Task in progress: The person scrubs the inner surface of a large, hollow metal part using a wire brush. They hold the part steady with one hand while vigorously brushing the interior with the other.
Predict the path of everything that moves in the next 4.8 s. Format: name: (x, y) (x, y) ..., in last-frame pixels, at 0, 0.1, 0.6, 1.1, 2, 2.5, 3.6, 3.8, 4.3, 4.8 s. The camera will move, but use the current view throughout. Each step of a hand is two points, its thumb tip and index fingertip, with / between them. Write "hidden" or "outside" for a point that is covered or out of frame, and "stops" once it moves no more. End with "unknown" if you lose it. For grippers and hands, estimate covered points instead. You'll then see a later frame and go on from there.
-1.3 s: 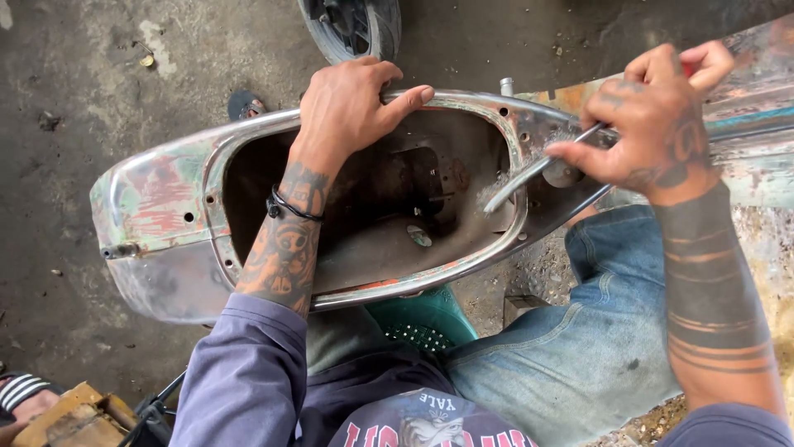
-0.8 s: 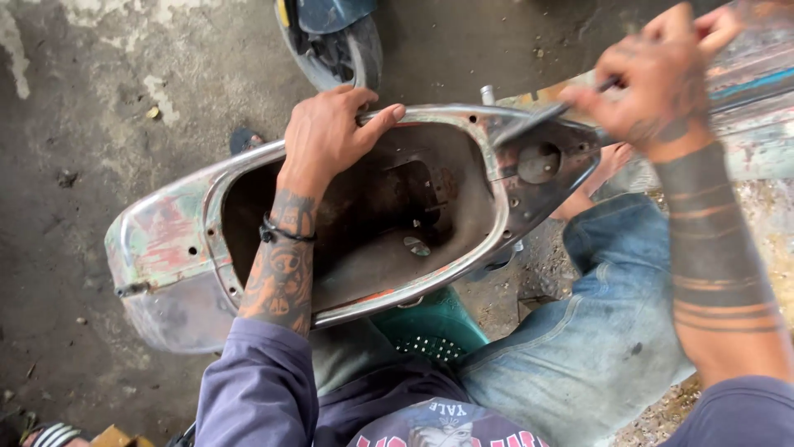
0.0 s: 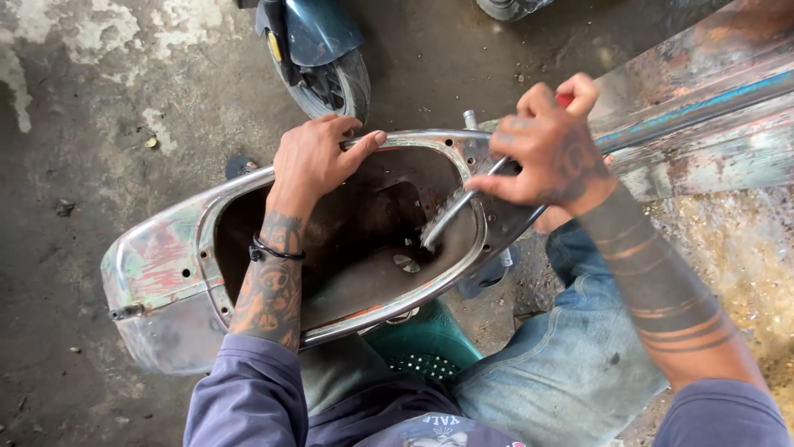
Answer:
wire brush with red handle: (491, 174) (529, 122) (511, 153) (501, 147) (512, 147) (475, 172) (493, 148) (478, 175) (500, 146) (496, 156)
right hand: (478, 178)/(519, 147) (507, 139)/(549, 118) (501, 149)/(540, 133) (483, 159)/(524, 141) (491, 150)/(535, 139) (462, 180)/(501, 157) (462, 168)/(510, 149) (464, 167)/(510, 148) (470, 164)/(517, 149) (474, 155)/(525, 139)

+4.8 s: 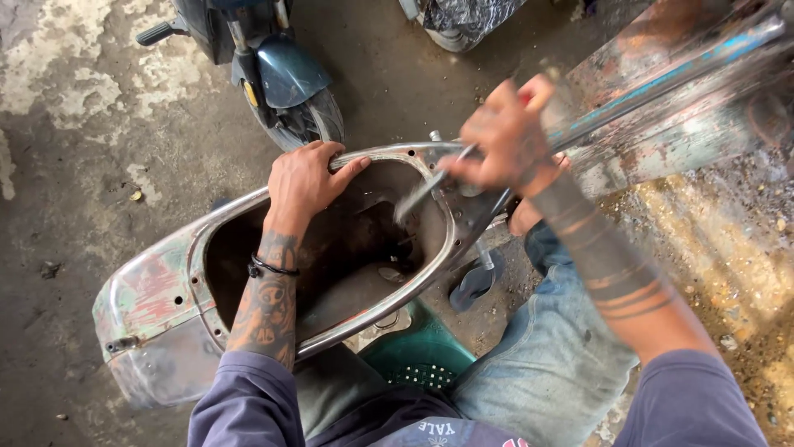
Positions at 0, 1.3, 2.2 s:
wire brush with red handle: (460, 156) (479, 129) (459, 157)
right hand: (440, 158)/(484, 137) (450, 144)/(491, 130) (441, 176)/(475, 152)

